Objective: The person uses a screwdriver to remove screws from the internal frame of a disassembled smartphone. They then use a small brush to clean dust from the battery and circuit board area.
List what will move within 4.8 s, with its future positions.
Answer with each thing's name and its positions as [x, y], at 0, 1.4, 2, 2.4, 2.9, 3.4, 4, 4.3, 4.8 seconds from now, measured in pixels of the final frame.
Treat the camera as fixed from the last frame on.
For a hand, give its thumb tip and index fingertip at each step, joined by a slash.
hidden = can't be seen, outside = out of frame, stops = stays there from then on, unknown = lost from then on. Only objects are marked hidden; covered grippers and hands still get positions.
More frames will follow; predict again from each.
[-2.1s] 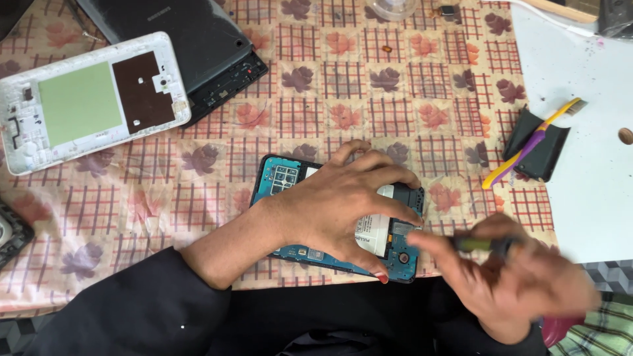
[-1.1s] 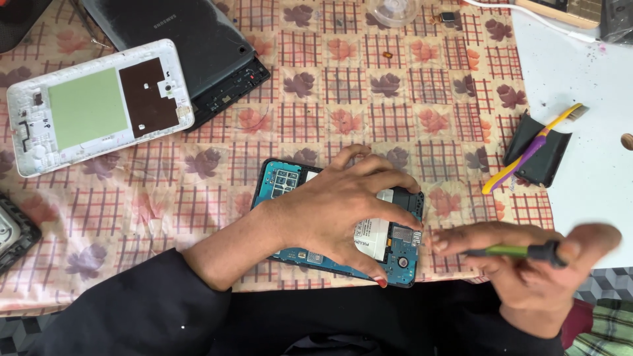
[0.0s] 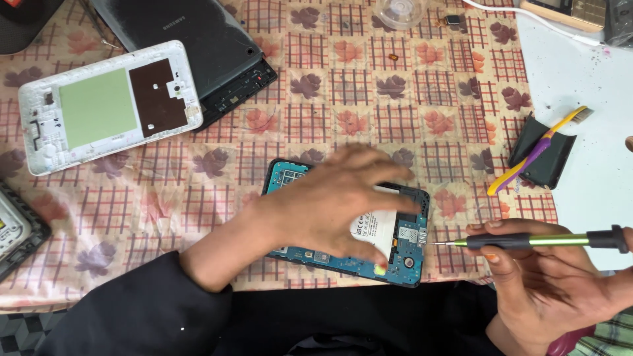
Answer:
green and black precision screwdriver: [526, 240] [307, 166] [295, 202] [275, 221] [257, 212] [267, 220] [269, 210] [271, 207] [265, 217]
left hand: [381, 274]/[418, 213] [271, 227]/[279, 197] [271, 228]/[281, 205] [266, 237]/[277, 207] [279, 257]/[270, 226] [278, 255]/[269, 231] [280, 254]/[272, 225] [274, 253]/[272, 218] [276, 253]/[271, 223]
right hand: [493, 238]/[615, 225] [306, 189]/[316, 116] [293, 231]/[296, 173] [282, 244]/[268, 211] [256, 240]/[248, 192] [264, 246]/[256, 212] [276, 232]/[274, 192] [276, 239]/[275, 191] [264, 246]/[261, 198]

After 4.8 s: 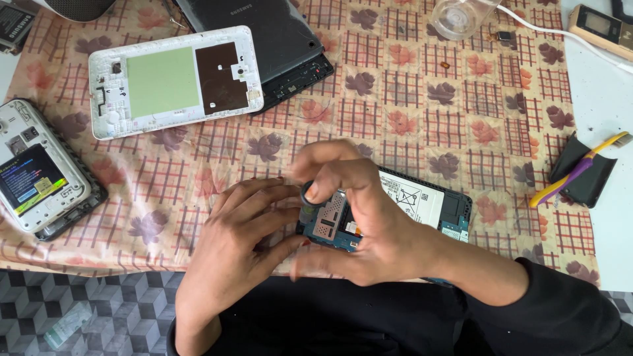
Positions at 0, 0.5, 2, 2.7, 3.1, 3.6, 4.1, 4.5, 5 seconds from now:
green and black precision screwdriver: [309, 204] [321, 181] [325, 192] [326, 192] [332, 195] [332, 189] [327, 194] [329, 193] [337, 197]
left hand: [299, 244]/[298, 214] [306, 244]/[303, 209] [302, 233]/[297, 220] [294, 226]/[292, 208] [287, 233]/[287, 214] [288, 232]/[293, 215] [284, 234]/[293, 215] [283, 235]/[295, 214] [294, 228]/[292, 206]
right hand: [300, 233]/[313, 184] [320, 204]/[331, 154] [332, 212]/[339, 168] [327, 216]/[343, 164] [327, 221]/[355, 167] [328, 213]/[355, 161] [323, 217]/[347, 163] [325, 217]/[346, 166] [334, 218]/[363, 168]

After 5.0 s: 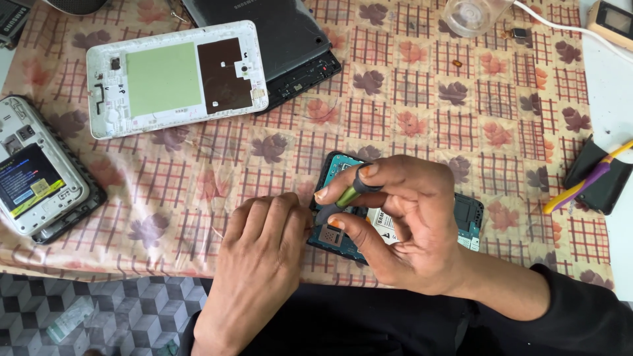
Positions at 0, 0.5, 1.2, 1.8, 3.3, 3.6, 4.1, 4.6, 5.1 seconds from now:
green and black precision screwdriver: [343, 201] [343, 199] [341, 199] [331, 222] [365, 191] [357, 191] [358, 190] [351, 201] [352, 205]
left hand: [297, 229]/[296, 207] [297, 230]/[298, 206] [296, 237]/[299, 219] [291, 236]/[300, 216] [301, 227]/[297, 218] [307, 227]/[298, 217] [299, 245]/[306, 227] [296, 242]/[306, 220] [310, 239]/[309, 225]
right hand: [339, 222]/[371, 172] [339, 220]/[370, 169] [340, 219]/[366, 170] [321, 245]/[337, 200] [360, 208]/[406, 158] [351, 211]/[391, 163] [352, 206]/[389, 162] [339, 222]/[374, 177] [343, 224]/[377, 177]

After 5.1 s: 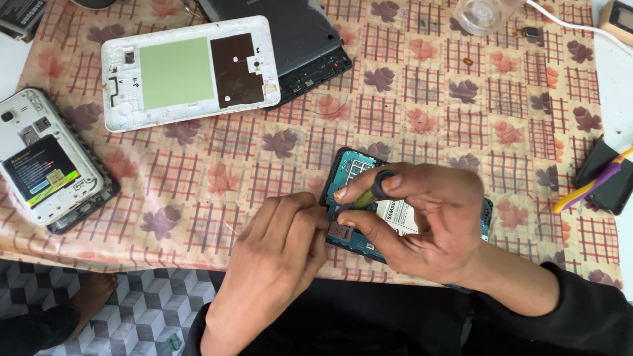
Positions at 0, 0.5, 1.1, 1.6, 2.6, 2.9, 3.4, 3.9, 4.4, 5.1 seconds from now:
green and black precision screwdriver: [361, 201] [384, 188] [382, 190] [379, 191] [564, 217] [553, 232] [544, 232] [542, 239] stops
left hand: [317, 235]/[316, 221] [323, 231]/[312, 215] [327, 231]/[313, 214] [325, 229]/[313, 216] [389, 301]/[400, 260] [385, 303]/[393, 259] [370, 283]/[390, 256] [369, 283]/[391, 255] [369, 283]/[391, 256] [378, 283]/[395, 257]
right hand: [351, 220]/[387, 173] [375, 201]/[436, 151] [376, 202]/[438, 152] [373, 204]/[430, 155] [551, 212]/[591, 194] [540, 227]/[623, 203] [530, 232]/[603, 216] [530, 238]/[602, 226] [525, 244]/[603, 222] [531, 250]/[588, 225]

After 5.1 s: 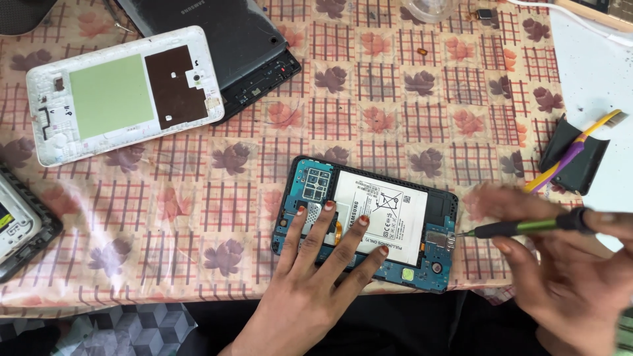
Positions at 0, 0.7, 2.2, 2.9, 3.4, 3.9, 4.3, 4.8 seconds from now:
green and black precision screwdriver: [521, 227] [525, 223] [517, 226] [536, 250] [535, 255] [537, 259] [543, 258] [538, 260]
right hand: [512, 236]/[561, 207] [490, 226]/[563, 209] [492, 239]/outside [501, 244]/outside [499, 247]/outside [501, 248]/outside [504, 245]/outside [501, 252]/outside

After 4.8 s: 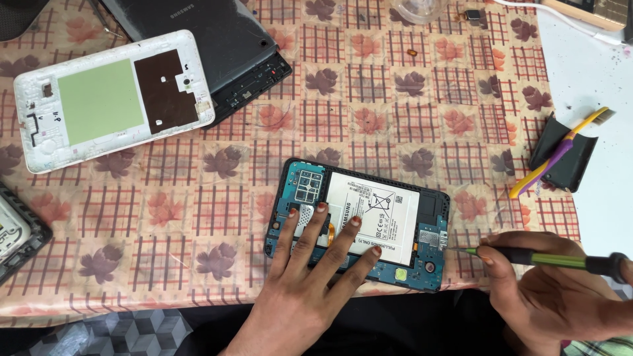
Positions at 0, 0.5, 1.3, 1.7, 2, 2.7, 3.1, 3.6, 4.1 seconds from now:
green and black precision screwdriver: [532, 257] [521, 256] [516, 246] [515, 250] [520, 227] [514, 236] [549, 243] [533, 238] [533, 236]
left hand: [355, 287]/[371, 257] [354, 287]/[370, 257] [353, 287]/[370, 257] [355, 285]/[370, 253] [363, 282]/[371, 254] [403, 288]/[419, 260] [412, 250]/[423, 238] [426, 250]/[427, 240] [405, 241]/[399, 234]
right hand: [496, 250]/[626, 253] [483, 251]/[592, 241] [489, 267]/[584, 217] [489, 260]/[582, 237] [505, 233]/[588, 215] [507, 249]/[581, 217] [545, 246]/[630, 223] [529, 243]/[603, 229] [531, 237]/[606, 227]

